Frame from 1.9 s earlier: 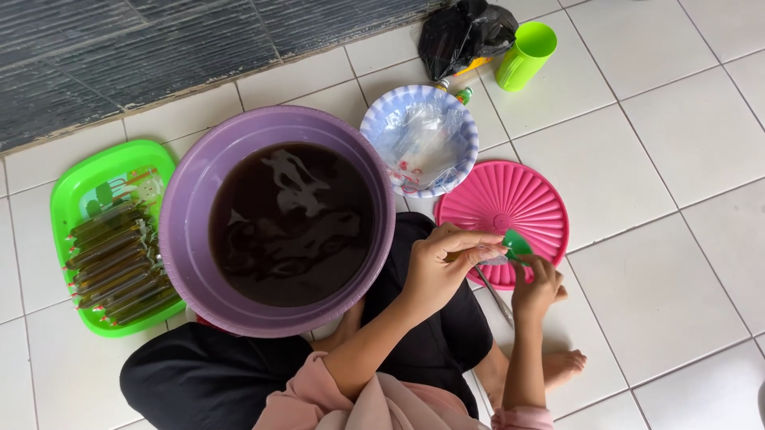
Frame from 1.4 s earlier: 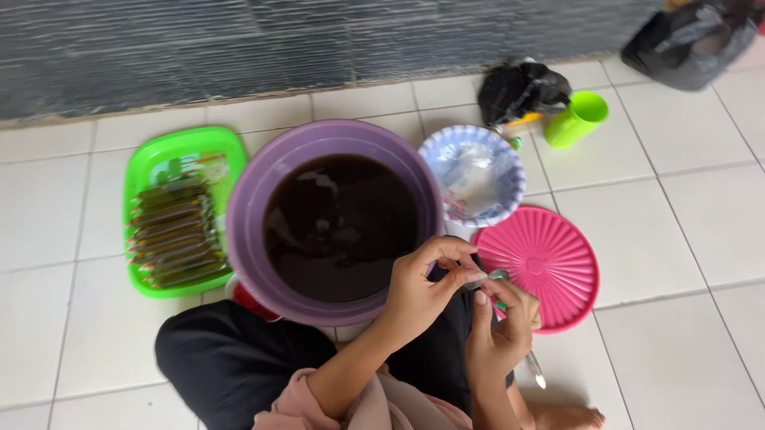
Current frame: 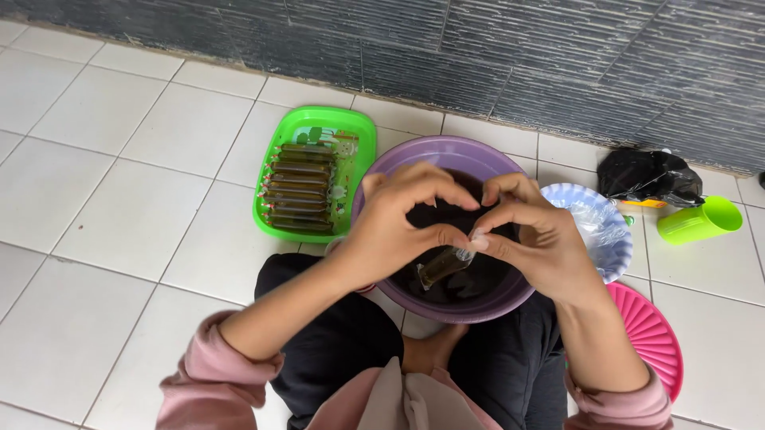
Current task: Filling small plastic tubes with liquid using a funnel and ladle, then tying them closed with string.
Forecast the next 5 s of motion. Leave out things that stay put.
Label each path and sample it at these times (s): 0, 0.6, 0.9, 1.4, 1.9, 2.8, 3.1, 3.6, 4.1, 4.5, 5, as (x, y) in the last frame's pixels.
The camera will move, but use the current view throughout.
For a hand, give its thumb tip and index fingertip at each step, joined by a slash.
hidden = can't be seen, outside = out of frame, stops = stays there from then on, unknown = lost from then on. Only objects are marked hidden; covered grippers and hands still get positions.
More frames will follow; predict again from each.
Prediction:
plastic tube of brown liquid: (445, 264) (462, 282) (471, 263) (476, 297) (461, 314) (418, 311) (373, 314) (317, 306) (324, 305) (345, 300) (400, 317)
red rubber band: hidden hidden hidden hidden hidden hidden hidden hidden hidden (326, 265) (405, 263)
left hand: (478, 251)/(475, 200) (498, 249)/(480, 248) (491, 246)/(474, 251) (485, 252)/(464, 262) (468, 267)/(448, 269) (422, 267)/(415, 277) (348, 260)/(356, 275) (292, 272)/(297, 280) (299, 275)/(307, 283) (322, 269)/(331, 277) (388, 261)/(396, 268)
right hand: (466, 243)/(472, 235) (485, 228)/(479, 236) (449, 269)/(472, 260) (490, 268)/(460, 261) (491, 302)/(435, 255) (408, 278)/(398, 294) (355, 299)/(348, 311) (351, 264)/(355, 253) (339, 268)/(339, 271) (333, 265)/(333, 267) (430, 252)/(442, 260)

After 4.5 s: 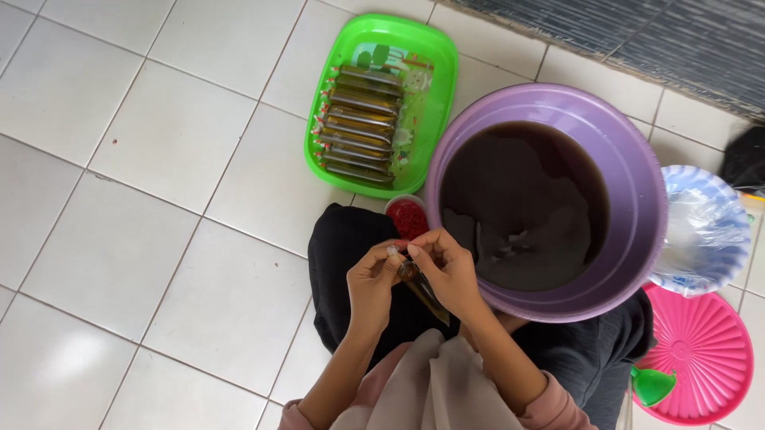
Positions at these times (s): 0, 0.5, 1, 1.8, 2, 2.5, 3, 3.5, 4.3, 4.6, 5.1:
plastic tube of brown liquid: (422, 290) (498, 336) (592, 315) (631, 403) (612, 425) (638, 416) (638, 370) (685, 402) (589, 339) (558, 266) (551, 258)
red rubber band: (403, 246) (503, 264) (531, 297) (603, 381) (599, 376) (590, 365) (582, 355) (672, 333) (612, 288) (583, 282) (545, 273)
left hand: (398, 250)/(406, 259) (493, 268)/(499, 275) (584, 267)/(590, 271) (643, 325)/(635, 324) (648, 387)/(626, 386) (652, 358)/(639, 356) (650, 319)/(645, 322) (634, 311)/(629, 320) (611, 307)/(608, 307) (579, 300)/(606, 313) (555, 300)/(548, 284)
right hand: (412, 247)/(410, 249) (540, 259)/(552, 269) (619, 399)/(565, 389) outside (544, 332)/(531, 340) (553, 377)/(526, 381) (556, 398)/(516, 389) (751, 336)/(698, 348) (637, 301)/(616, 288) (554, 327)/(551, 296) (502, 309)/(533, 276)

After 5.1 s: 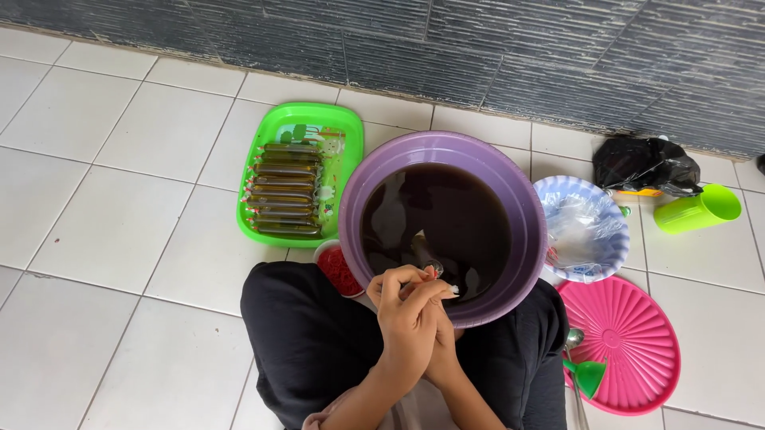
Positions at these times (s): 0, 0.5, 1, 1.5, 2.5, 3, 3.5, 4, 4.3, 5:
plastic tube of brown liquid: (426, 257) (428, 281) (424, 289) (432, 302) (419, 318) (448, 308) (439, 303) (430, 298) (424, 300) (426, 281)
red rubber band: (432, 274) (428, 283) (424, 294) (434, 297) hidden hidden hidden hidden hidden (437, 283)
left hand: (430, 289)/(420, 276) (421, 270)/(421, 279) (405, 267)/(402, 269) (411, 282)/(414, 288) (432, 283)/(433, 287) (449, 286)/(428, 299) (447, 302)/(440, 286) (438, 289)/(435, 279) (426, 279)/(428, 283) (415, 289)/(436, 297)
right hand: (403, 313)/(422, 278) (408, 299)/(410, 308) (468, 311)/(449, 335) (474, 284)/(460, 310) (442, 295)/(421, 304) (433, 300)/(442, 309) (447, 297)/(438, 289) (446, 293)/(447, 282) (429, 299)/(437, 304) (470, 297)/(466, 251)

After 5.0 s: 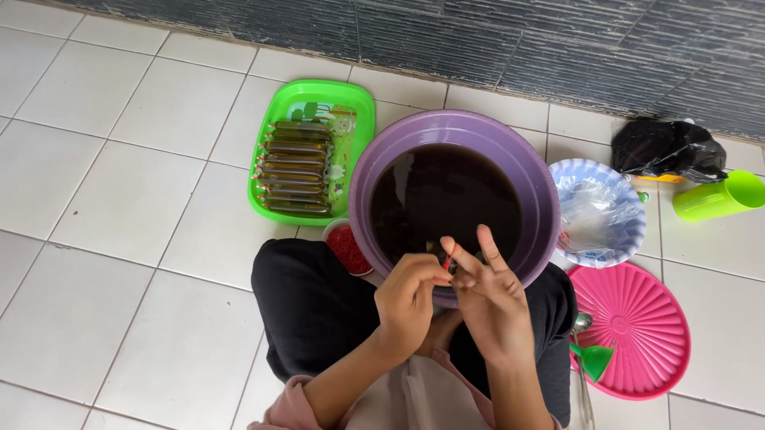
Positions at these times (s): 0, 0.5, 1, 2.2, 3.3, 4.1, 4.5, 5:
plastic tube of brown liquid: (438, 258) (447, 275) (441, 277) (445, 281) (439, 334) (456, 304) (418, 301) (324, 247)
red rubber band: (448, 260) (455, 257) (465, 265) (485, 273) (482, 294) (468, 289) (413, 262) (270, 234)
left hand: (426, 265)/(447, 274) (439, 264)/(441, 258) (463, 276)/(467, 258) (475, 277)/(474, 275) (482, 286)/(471, 282) (477, 331)/(469, 282) (425, 292)/(417, 261) (283, 242)/(264, 227)
right hand: (481, 275)/(479, 230) (461, 272)/(477, 244) (464, 276)/(487, 265) (490, 280)/(506, 267) (493, 305)/(496, 280) (487, 279)/(476, 283) (445, 267)/(423, 251) (366, 248)/(359, 245)

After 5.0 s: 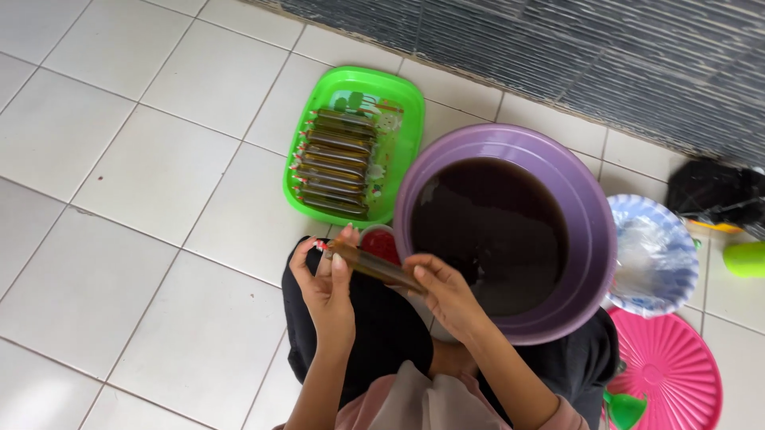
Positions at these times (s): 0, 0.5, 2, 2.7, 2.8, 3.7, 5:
plastic tube of brown liquid: (375, 266) (346, 164) hidden hidden hidden hidden hidden
red rubber band: (320, 245) (298, 159) hidden hidden hidden hidden hidden
empty clear plastic tube: hidden hidden hidden hidden hidden (630, 287) outside
left hand: (339, 260)/(319, 240) (308, 171)/(289, 156) (437, 223)/(460, 203) (603, 309)/(608, 290) (600, 307)/(602, 289) (632, 284)/(635, 256) outside
right hand: (415, 269)/(406, 264) (382, 162)/(390, 158) (568, 341)/(556, 329) (621, 299)/(624, 286) (596, 292)/(602, 276) (634, 287)/(636, 291) (645, 357)/(648, 353)

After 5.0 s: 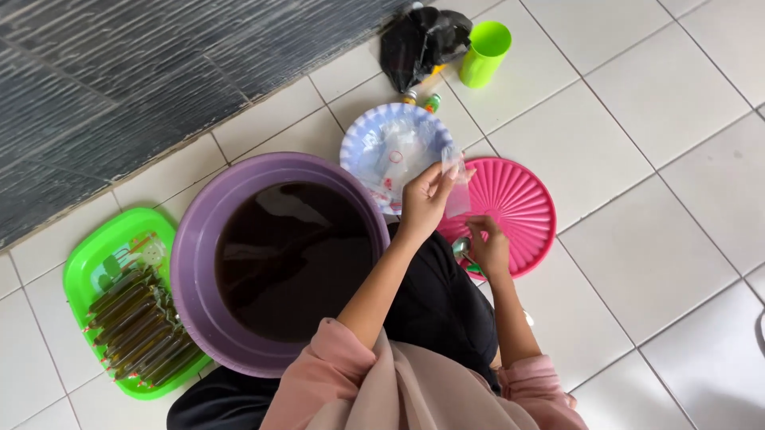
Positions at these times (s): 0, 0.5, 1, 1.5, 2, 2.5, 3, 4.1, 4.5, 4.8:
green plastic funnel: (472, 265) (482, 256) (422, 306) (228, 423) (350, 381) (436, 338) (356, 340) outside (244, 385) (232, 352)
empty clear plastic tube: (454, 182) (476, 223) (366, 324) (262, 405) hidden hidden hidden hidden outside (277, 381)
metal ladle: (488, 278) (488, 278) (488, 278) (488, 278) (488, 278) (495, 283) (495, 240) (325, 293) (323, 297) (308, 308)
left hand: (458, 169)/(464, 157) (485, 223)/(486, 223) (379, 327)/(375, 321) (276, 404)/(268, 386) (373, 360)/(314, 320) (430, 335)/(401, 310) (378, 338)/(328, 312) (246, 420)/(195, 401) (275, 376)/(233, 351) (267, 341)/(216, 328)
right hand: (467, 222)/(467, 217) (477, 274)/(492, 272) (452, 310)/(458, 302) (301, 399)/(311, 386) (401, 357)/(384, 384) (508, 296)/(521, 286) (498, 275)/(506, 283) (335, 303)/(330, 308) (339, 309)/(336, 314) (335, 327)/(330, 331)

